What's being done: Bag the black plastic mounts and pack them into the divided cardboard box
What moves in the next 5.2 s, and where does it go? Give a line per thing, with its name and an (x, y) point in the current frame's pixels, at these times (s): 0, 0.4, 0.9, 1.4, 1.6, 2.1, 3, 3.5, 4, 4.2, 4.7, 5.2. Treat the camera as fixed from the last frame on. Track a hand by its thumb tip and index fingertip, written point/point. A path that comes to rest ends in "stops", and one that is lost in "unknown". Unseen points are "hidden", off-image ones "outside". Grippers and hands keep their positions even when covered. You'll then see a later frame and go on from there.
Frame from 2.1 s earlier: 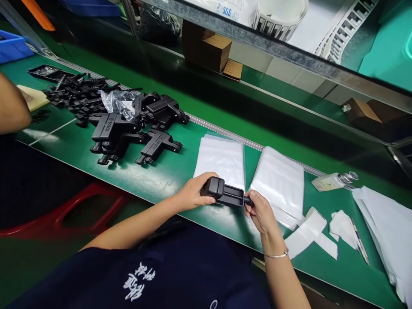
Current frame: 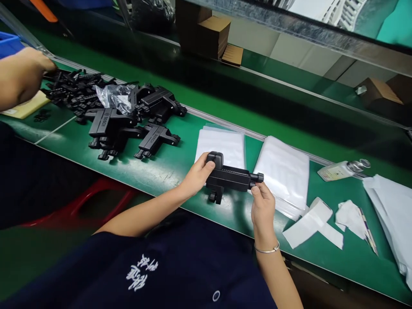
black plastic mount: (229, 178) (228, 178) (226, 175) (228, 177) (225, 176) (226, 180) (219, 168) (230, 188) (237, 185) (238, 187) (225, 185) (221, 182)
left hand: (214, 163)/(217, 159) (216, 166)/(217, 157) (214, 161)/(217, 157) (215, 166)/(216, 157) (211, 165)/(214, 158) (207, 165)/(212, 160) (207, 149)/(217, 158) (228, 184)/(232, 153) (221, 199)/(230, 159) (213, 202)/(220, 160) (212, 170)/(219, 179) (221, 165)/(222, 175)
right hand: (253, 186)/(248, 182) (253, 183)/(248, 181) (251, 182)/(247, 178) (251, 182)/(247, 182) (248, 184)/(246, 179) (247, 187)/(245, 183) (232, 199)/(241, 175) unknown

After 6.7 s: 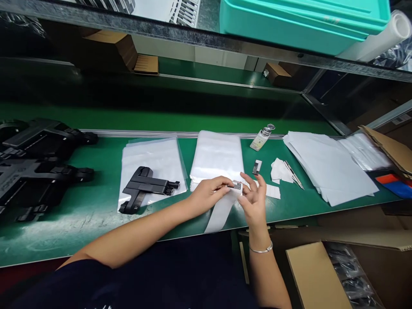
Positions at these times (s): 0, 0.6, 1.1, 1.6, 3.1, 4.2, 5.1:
black plastic mount: (145, 186) (145, 186) (145, 193) (141, 194) (135, 196) (165, 186) (197, 193)
white label backing strip: (221, 209) (256, 193) stops
small barcode sticker: (237, 185) (251, 164) (164, 190) (163, 191) (153, 199) hidden hidden
left hand: (229, 188)/(232, 184) (138, 177)/(146, 169) (152, 193)/(155, 177) (153, 193)/(155, 177) (128, 183)/(138, 179) (156, 199)/(159, 199) (145, 201)/(158, 191)
right hand: (242, 193)/(255, 176) (250, 170)/(252, 169) (166, 183)/(171, 189) (165, 183)/(170, 190) (169, 201)/(161, 185) (194, 184)/(194, 178) (204, 184)/(200, 177)

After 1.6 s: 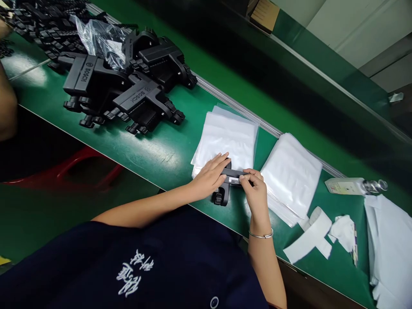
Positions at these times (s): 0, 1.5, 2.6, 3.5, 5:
black plastic mount: (228, 179) (235, 187) (298, 220) (303, 233) (231, 174)
clear plastic bag: (225, 143) (225, 143) (225, 143) (223, 150) (224, 161)
left hand: (224, 175)/(231, 160) (212, 154)/(217, 153) (219, 179)/(219, 178) (211, 174)/(221, 171) (259, 216)/(272, 214)
right hand: (241, 176)/(240, 184) (243, 198)/(246, 181) (296, 216)/(293, 205) (288, 210)/(281, 196) (238, 189)/(242, 176)

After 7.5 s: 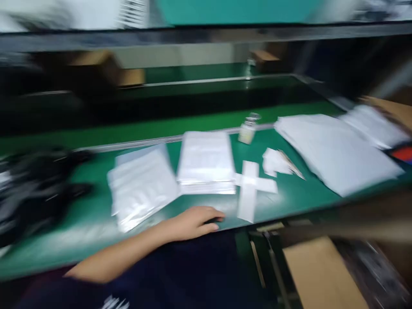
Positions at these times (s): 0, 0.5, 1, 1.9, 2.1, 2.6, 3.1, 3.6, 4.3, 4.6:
black plastic mount: (45, 193) (51, 192) (150, 182) (158, 204) (158, 201) (162, 200) (160, 210) (159, 192) (162, 186) (163, 188)
left hand: (218, 228)/(226, 221) (21, 194)/(8, 193) (111, 195)/(133, 180) (95, 202)/(118, 194) (87, 208)/(116, 190) (100, 231)/(104, 218) (93, 241)/(104, 210) (78, 196)/(109, 187) (78, 199)/(105, 183) (80, 198)/(106, 183)

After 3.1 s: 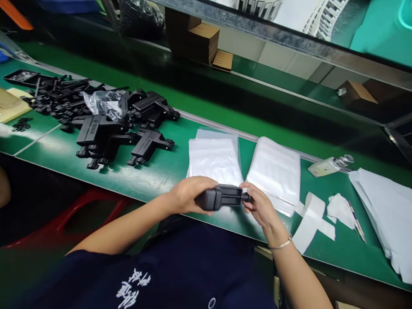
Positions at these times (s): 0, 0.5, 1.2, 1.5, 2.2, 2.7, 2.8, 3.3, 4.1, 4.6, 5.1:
black plastic mount: (221, 197) (223, 183) (223, 179) (223, 180) (224, 179) (219, 172) (214, 165) (234, 179) (239, 191) (230, 183) (220, 189)
left hand: (213, 211)/(216, 186) (208, 167)/(211, 164) (215, 172)/(215, 161) (213, 171)/(214, 161) (214, 168)/(215, 160) (204, 154)/(211, 159) (197, 148)/(208, 156) (220, 169)/(223, 155) (219, 208)/(233, 173) (209, 170)/(220, 178) (222, 167)/(227, 177)
right hand: (246, 189)/(240, 187) (246, 193)/(244, 184) (252, 183)/(248, 178) (251, 183)/(245, 181) (251, 181)/(248, 179) (247, 186)/(244, 176) (234, 196)/(233, 182) (247, 183)/(243, 176) (250, 201)/(247, 181) (250, 184)/(247, 183) (222, 199)/(230, 181)

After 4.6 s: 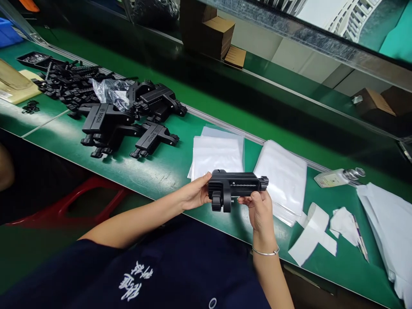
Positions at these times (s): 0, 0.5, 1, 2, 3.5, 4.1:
black plastic mount: (233, 187) (221, 192) (228, 181) (234, 185) (217, 187) (217, 187)
white label backing strip: (309, 234) (309, 234) (309, 234) (286, 244) (298, 227) (298, 227)
left hand: (213, 171)/(222, 180) (226, 169)/(230, 179) (230, 171)/(225, 157) (323, 236)/(306, 230) (219, 185)/(224, 169) (218, 195)/(224, 193)
right hand: (253, 190)/(250, 188) (223, 203)/(233, 185) (341, 225)/(337, 220) (339, 258)/(344, 254) (232, 184)/(233, 192) (234, 184)/(234, 191)

